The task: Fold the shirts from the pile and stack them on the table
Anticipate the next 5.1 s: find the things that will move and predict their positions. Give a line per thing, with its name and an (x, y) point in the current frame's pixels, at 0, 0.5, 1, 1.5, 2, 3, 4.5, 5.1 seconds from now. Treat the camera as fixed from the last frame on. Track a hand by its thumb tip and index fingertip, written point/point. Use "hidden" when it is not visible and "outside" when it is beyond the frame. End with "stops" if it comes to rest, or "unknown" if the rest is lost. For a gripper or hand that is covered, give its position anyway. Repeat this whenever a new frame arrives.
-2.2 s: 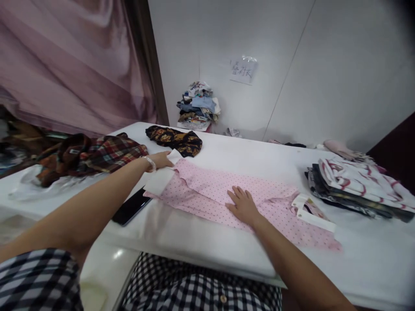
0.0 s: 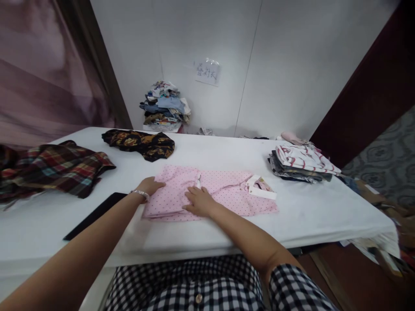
pink polka-dot shirt: (211, 194) (225, 192) (225, 191) (226, 192) (225, 194) (224, 195) (222, 187) (220, 186)
left hand: (166, 183)/(162, 183) (217, 164)/(212, 159) (210, 187)/(203, 178) (216, 193)/(213, 183) (232, 176)/(231, 164) (232, 172)/(231, 169) unknown
right hand: (179, 207)/(181, 195) (234, 173)/(223, 174) (225, 184)/(228, 173) (232, 190)/(232, 181) (245, 210)/(241, 212) (247, 209)/(246, 212) (252, 184)/(253, 186) (234, 191)/(255, 184)

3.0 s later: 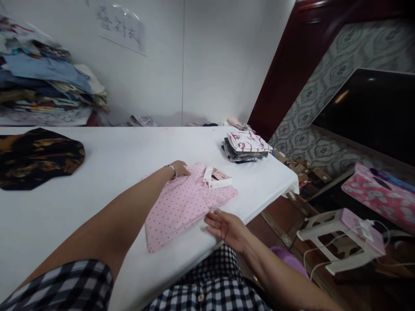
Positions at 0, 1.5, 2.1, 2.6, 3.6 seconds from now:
pink polka-dot shirt: (187, 200) (182, 194) (179, 192) (186, 142) (181, 199)
right hand: (216, 209)/(214, 213) (214, 180)/(215, 181) (198, 193)/(216, 178) (214, 151)/(232, 133) (210, 202)/(211, 185)

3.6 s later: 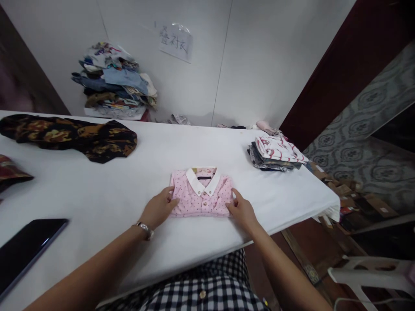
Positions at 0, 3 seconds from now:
pink polka-dot shirt: (202, 194) (283, 151)
right hand: (228, 204)/(231, 187) (243, 172)/(240, 171)

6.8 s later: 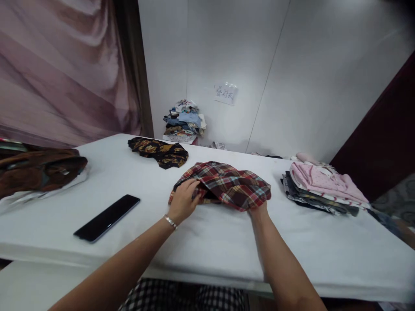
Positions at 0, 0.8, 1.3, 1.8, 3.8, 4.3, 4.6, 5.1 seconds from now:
red and brown plaid shirt: (222, 184) (213, 193) (215, 195) (200, 187) (226, 149) (227, 192) (219, 192) (216, 191)
left hand: (199, 194)/(200, 181) (177, 199)/(178, 203) (182, 213)/(184, 213) (171, 161)/(174, 160) (223, 45)/(228, 76) (245, 169)/(243, 165) (193, 203)/(194, 197) (177, 235)/(185, 219)
right hand: (258, 185)/(252, 184) (239, 215)/(243, 194) (255, 198)/(248, 188) (233, 200)/(229, 192) (307, 131)/(286, 127) (289, 198)/(284, 197) (266, 220)/(260, 217) (237, 220)/(235, 226)

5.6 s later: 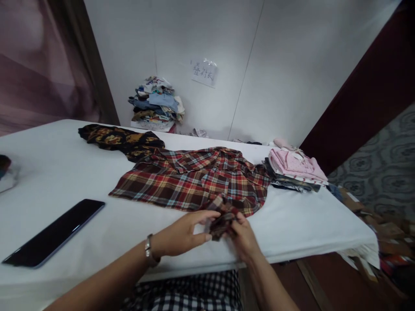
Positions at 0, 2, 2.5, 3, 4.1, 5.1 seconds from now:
red and brown plaid shirt: (193, 181) (195, 184) (197, 188) (198, 185) (203, 180) (189, 176)
left hand: (207, 232)/(215, 215) (132, 182)/(134, 183) unknown
right hand: (228, 221)/(228, 213) (283, 182)/(281, 180) (262, 193)/(263, 188) (263, 190)/(260, 189) (224, 197)/(222, 188) (272, 177)/(273, 174)

